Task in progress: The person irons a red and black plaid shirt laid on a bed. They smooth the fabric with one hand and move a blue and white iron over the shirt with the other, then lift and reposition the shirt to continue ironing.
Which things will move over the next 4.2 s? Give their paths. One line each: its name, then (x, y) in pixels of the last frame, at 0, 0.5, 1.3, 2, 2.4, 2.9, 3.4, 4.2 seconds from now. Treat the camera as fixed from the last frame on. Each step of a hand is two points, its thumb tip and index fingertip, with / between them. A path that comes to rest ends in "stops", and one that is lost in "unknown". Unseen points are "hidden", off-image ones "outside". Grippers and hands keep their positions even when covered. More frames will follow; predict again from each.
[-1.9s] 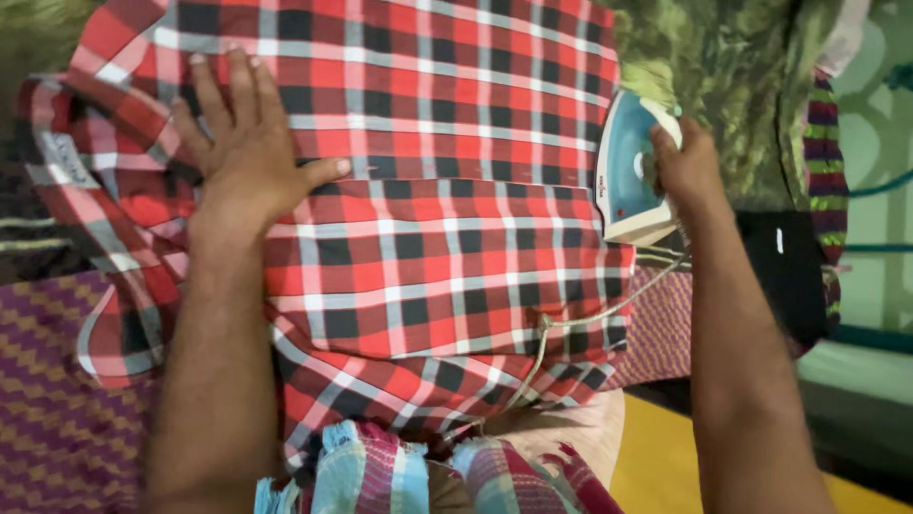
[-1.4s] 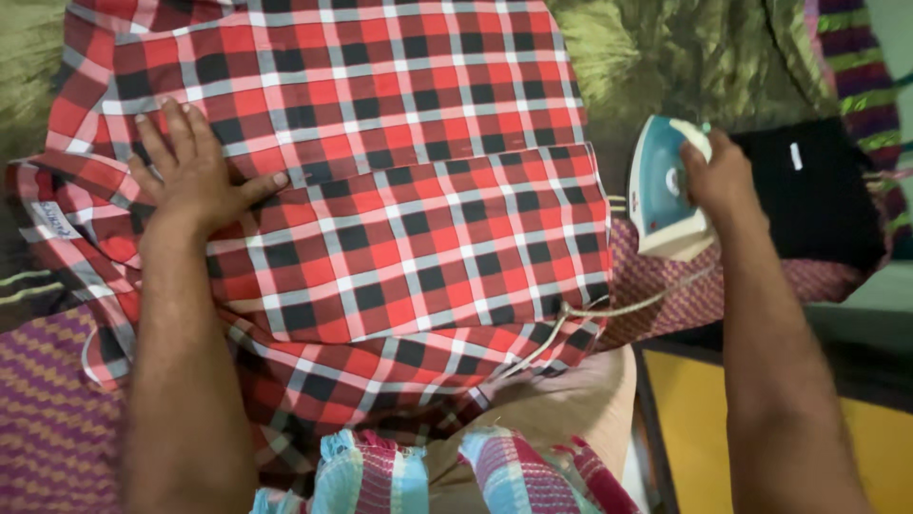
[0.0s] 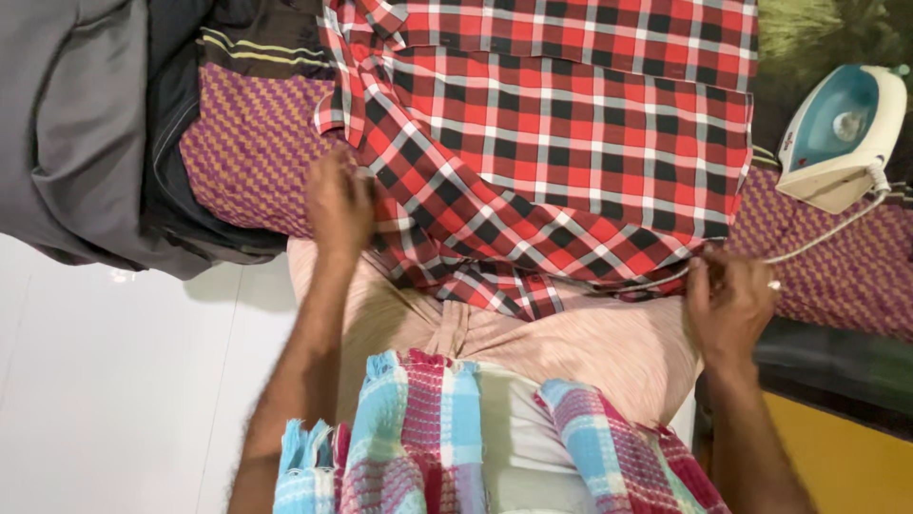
red and black plaid shirt: (542, 121) (523, 125) (534, 131) (508, 132) (481, 142) (524, 136) (525, 141) (511, 135)
left hand: (358, 174)/(341, 146) (348, 136)/(336, 149) (398, 252)/(375, 261) (362, 262)/(361, 269) (311, 201)/(315, 207) (311, 133)/(314, 129) (346, 119)/(332, 130) (307, 117)/(299, 128)
right hand: (693, 263)/(708, 260) (626, 297)/(648, 294) (652, 289)/(679, 284) (694, 275)/(703, 281) (708, 215)/(716, 221) (706, 226)/(723, 237) (691, 230)/(700, 242) (701, 232)/(710, 245)

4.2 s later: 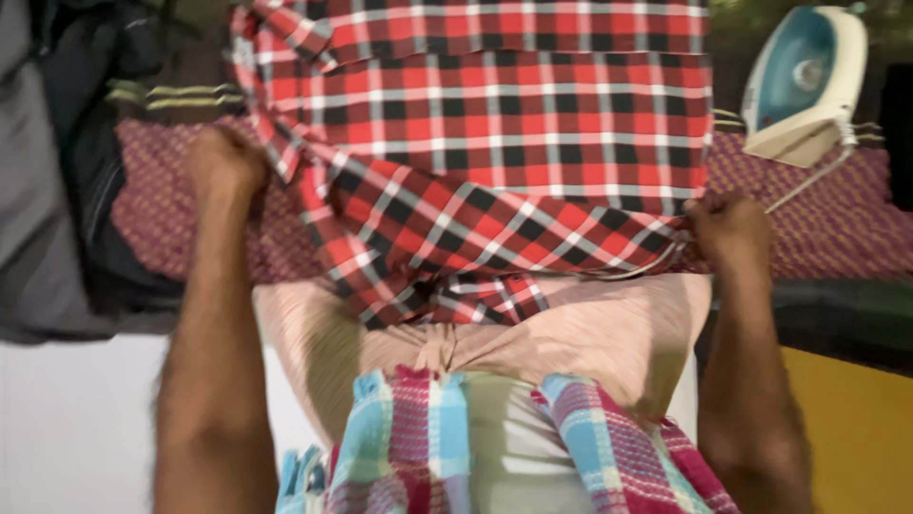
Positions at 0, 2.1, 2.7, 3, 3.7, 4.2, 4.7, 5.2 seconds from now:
red and black plaid shirt: (478, 121) (480, 92) (456, 158) (461, 169) (482, 188) (487, 192) (458, 160) (460, 160)
left hand: (247, 143)/(242, 155) (288, 55)/(304, 39) (287, 236)/(300, 198) (266, 218)/(281, 197) (283, 162)/(273, 156) (283, 157)/(273, 147) (272, 128)/(267, 116) (285, 135)/(272, 125)
right hand: (688, 205)/(698, 218) (680, 71)/(687, 60) (544, 318)/(535, 305) (535, 318)/(527, 312) (577, 329)/(572, 329) (696, 310)/(715, 310) (651, 111)/(678, 77) (672, 164)/(712, 148)

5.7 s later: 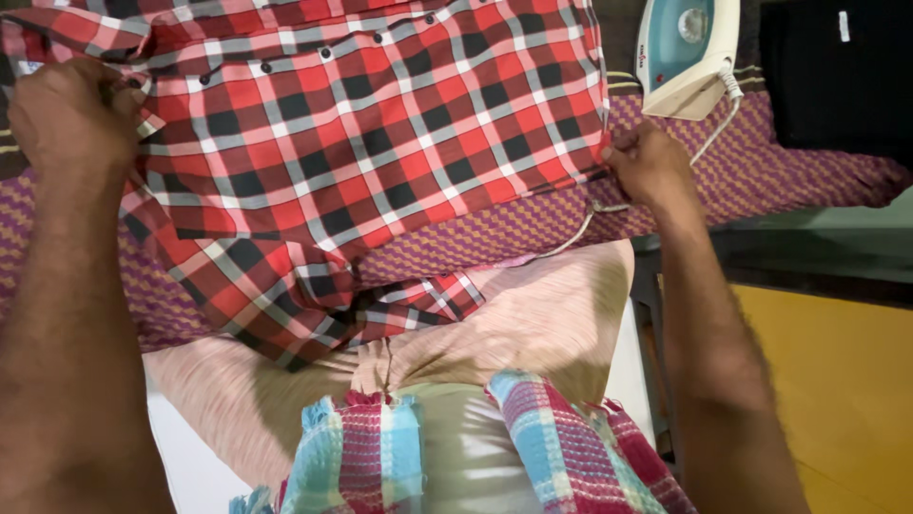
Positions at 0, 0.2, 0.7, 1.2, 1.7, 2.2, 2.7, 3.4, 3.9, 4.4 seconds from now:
red and black plaid shirt: (357, 117) (355, 118) (356, 123) (384, 126) (386, 122) (395, 110) (401, 110) (372, 120) (378, 107) (399, 91)
left hand: (130, 103)/(111, 93) (135, 104)/(115, 93) (127, 106)/(108, 99) (154, 102)/(131, 88) (152, 91)/(127, 79) (120, 65)/(102, 64) (130, 70)/(108, 69) (244, 108)/(230, 81) (251, 73)/(241, 50) (268, 49)/(247, 43)
right hand: (606, 151)/(627, 147) (600, 148)/(619, 154) (601, 172)/(623, 181) (612, 27)/(612, 11) (593, 25)/(606, 13) (626, 10)/(642, 3) outside (340, 137)/(333, 68) (580, 11)/outside (619, 2)/outside

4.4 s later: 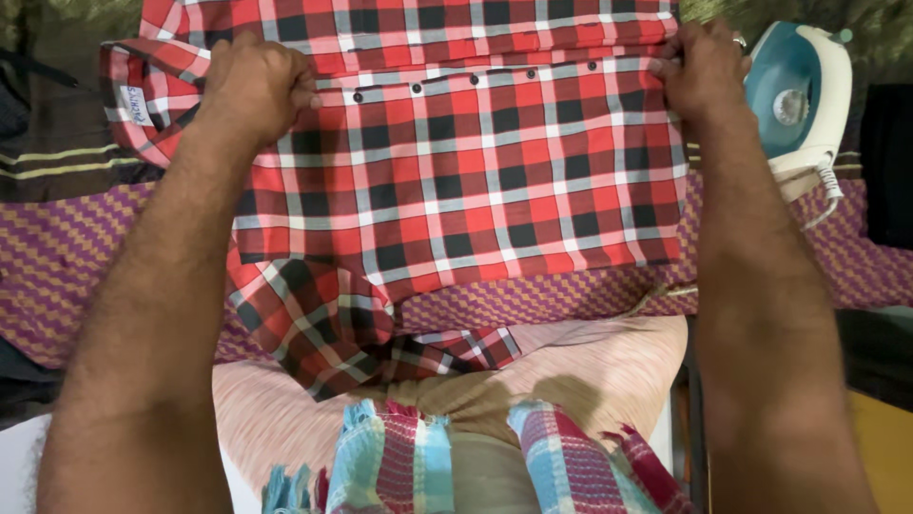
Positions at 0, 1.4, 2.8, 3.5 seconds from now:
red and black plaid shirt: (435, 140) (450, 159) (451, 170) (447, 164)
left hand: (319, 97)/(300, 91) (269, 131)/(247, 122) (260, 285)/(256, 311) (198, 183)/(191, 194)
right hand: (653, 69)/(670, 49) (532, 157)/(566, 104) (529, 155)/(562, 103) (521, 158)/(555, 106)

